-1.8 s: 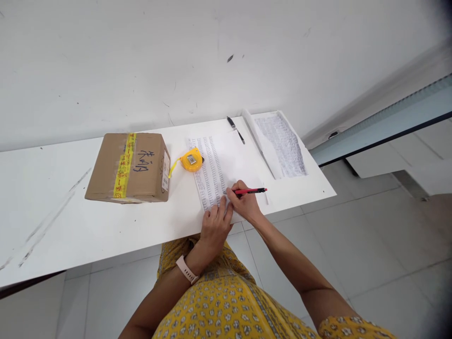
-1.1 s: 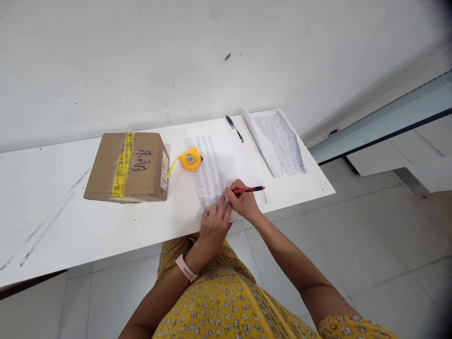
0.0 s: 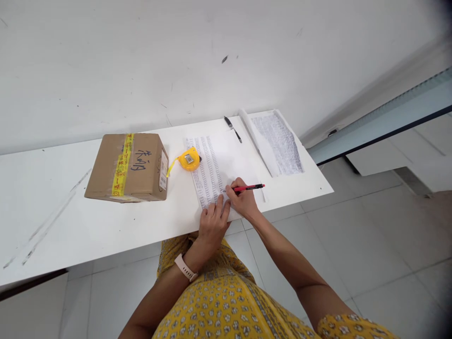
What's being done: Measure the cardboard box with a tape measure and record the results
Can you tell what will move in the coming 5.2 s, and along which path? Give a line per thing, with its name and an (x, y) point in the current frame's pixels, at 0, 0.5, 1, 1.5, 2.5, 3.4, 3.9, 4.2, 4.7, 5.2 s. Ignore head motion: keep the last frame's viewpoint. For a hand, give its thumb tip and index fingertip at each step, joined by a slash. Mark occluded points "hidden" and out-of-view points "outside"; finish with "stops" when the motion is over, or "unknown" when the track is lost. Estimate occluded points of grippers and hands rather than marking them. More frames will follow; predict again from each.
yellow tape measure: (189, 159) (189, 159) (189, 159) (189, 159) (189, 159) (189, 159) (189, 159) (188, 162) (179, 238) (93, 288)
red and black pen: (247, 187) (258, 191) (257, 195) (255, 198) (255, 196) (257, 196) (255, 202) (213, 250) stops
left hand: (227, 219)/(228, 201) (225, 219)/(228, 201) (226, 219)/(228, 200) (226, 219)/(228, 200) (225, 218)/(228, 200) (225, 219)/(230, 200) (224, 211)/(224, 197) (193, 172)/(187, 152) (187, 251)/(170, 207) (36, 309)/(99, 255)
right hand: (226, 187)/(234, 193) (230, 183)/(233, 183) (227, 188)/(235, 193) (226, 188)/(233, 193) (227, 187)/(234, 192) (228, 187)/(235, 192) (233, 182)/(229, 179) (237, 182)/(226, 171) (182, 220)/(176, 216) (115, 129)/(118, 131)

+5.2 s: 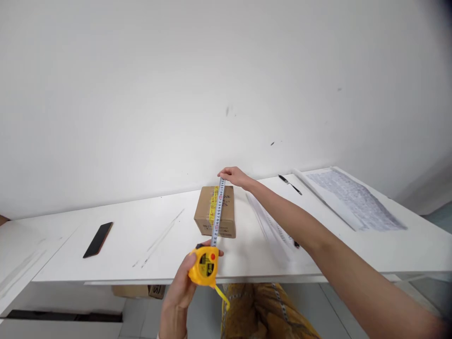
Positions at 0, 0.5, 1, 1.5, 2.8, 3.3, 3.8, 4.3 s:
cardboard box with yellow tape: (215, 211) (215, 211) (215, 211) (215, 211) (215, 211) (215, 211) (218, 211) (221, 199)
yellow tape measure: (205, 266) (208, 267) (187, 260) (181, 203) (185, 203) (190, 222) (180, 260) (203, 211)
left hand: (195, 250)/(211, 243) (201, 252)/(214, 250) (185, 256)/(196, 238) (178, 190)/(185, 196) (187, 195)/(193, 199) (190, 227)/(200, 210) (169, 263)/(185, 242) (197, 210)/(206, 202)
right hand: (219, 177)/(219, 178) (217, 185)/(221, 191) (231, 175)/(231, 181) (235, 214)/(239, 219) (231, 216)/(227, 216) (234, 209)/(233, 213) (223, 235)/(216, 211) (227, 191)/(223, 181)

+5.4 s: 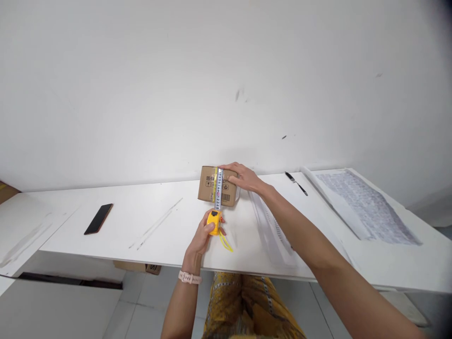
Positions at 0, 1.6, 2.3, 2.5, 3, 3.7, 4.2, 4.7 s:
yellow tape measure: (213, 222) (259, 286) (285, 203) (277, 205) (273, 206) stops
red and black pen: (294, 233) (294, 233) (301, 237) (313, 227) (325, 239) (327, 235) (322, 235) (322, 233)
left hand: (215, 221)/(220, 212) (258, 305)/(261, 260) (284, 207)/(284, 187) (278, 220)/(279, 199) (297, 278)/(297, 251) (293, 264)/(301, 250) stops
right hand: (231, 177)/(219, 168) (300, 243)/(285, 246) (298, 218)/(296, 210) (319, 221)/(308, 213) (316, 224)/(302, 224) (299, 229)/(310, 240) stops

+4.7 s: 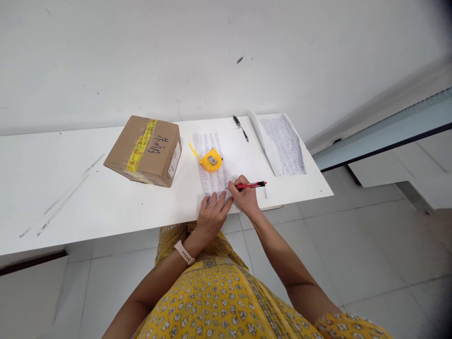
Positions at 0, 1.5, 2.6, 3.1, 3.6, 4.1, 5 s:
yellow tape measure: (211, 161) (211, 161) (211, 161) (211, 161) (162, 224) (95, 244) (69, 254)
red and black pen: (249, 186) (253, 185) (251, 186) (221, 192) stops
left hand: (223, 211)/(231, 198) (223, 211)/(232, 198) (225, 216)/(231, 200) (219, 169)/(208, 147) (167, 233)/(157, 193) (61, 249)/(99, 225) (38, 258)/(83, 226)
right hand: (230, 182)/(238, 190) (232, 181)/(238, 189) (240, 177)/(237, 175) (242, 174)/(236, 166) (176, 185)/(181, 188) (136, 110)/(148, 119) (141, 111)/(154, 123)

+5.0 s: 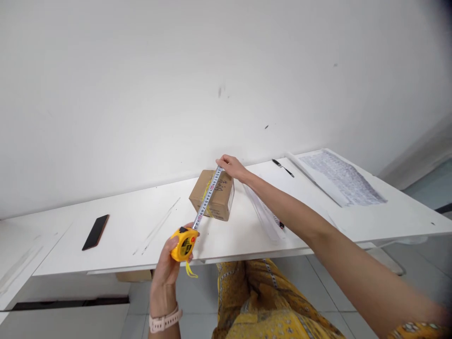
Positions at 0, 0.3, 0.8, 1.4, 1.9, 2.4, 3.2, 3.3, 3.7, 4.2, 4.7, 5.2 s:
cardboard box with yellow tape: (213, 195) (213, 195) (213, 195) (213, 195) (213, 195) (212, 193) (212, 191) (213, 190) stops
yellow tape measure: (184, 244) (170, 202) (182, 190) (179, 191) (185, 229) (174, 228) (194, 204) (206, 206) (213, 209) (212, 208) (214, 223) (211, 231)
left hand: (179, 235)/(190, 228) (166, 194)/(171, 195) (178, 179)/(181, 184) (174, 183)/(179, 184) (185, 239)/(196, 213) (169, 227)/(177, 218) (196, 198)/(195, 191) (203, 201)/(206, 194) (209, 200)/(218, 200) (208, 198)/(219, 199) (214, 219)/(218, 213) (206, 229)/(213, 219)
right hand: (216, 162)/(222, 167) (224, 191)/(230, 196) (219, 194)/(224, 198) (220, 196)/(224, 198) (228, 200)/(236, 204) (220, 211)/(216, 185) (223, 177)/(220, 168) (223, 178)/(220, 170) (224, 177)/(216, 165) (223, 174)/(209, 167) (225, 173)/(211, 167) (226, 179)/(215, 163)

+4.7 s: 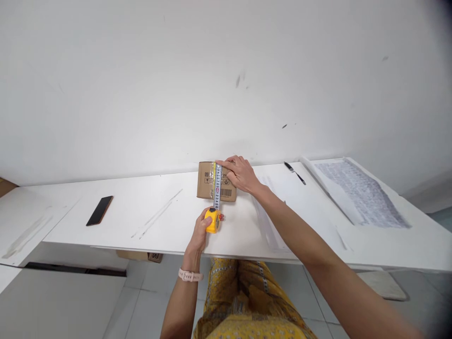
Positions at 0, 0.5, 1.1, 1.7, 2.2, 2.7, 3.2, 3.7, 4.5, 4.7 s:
yellow tape measure: (212, 220) (207, 229) (253, 286) (278, 198) (273, 198) (269, 199) stops
red and black pen: (285, 212) (285, 212) (285, 212) (290, 214) (320, 215) (320, 223) (322, 226) stops
left hand: (212, 217)/(217, 211) (202, 227)/(211, 217) (252, 300)/(252, 262) (286, 209)/(277, 183) (274, 211)/(274, 192) (296, 255)/(298, 241) stops
right hand: (230, 171)/(216, 162) (230, 177)/(222, 159) (306, 223)/(286, 215) (293, 208)/(297, 210) (321, 213)/(312, 205) (304, 216)/(294, 215) (295, 218)/(303, 226) (297, 220)/(305, 230) stops

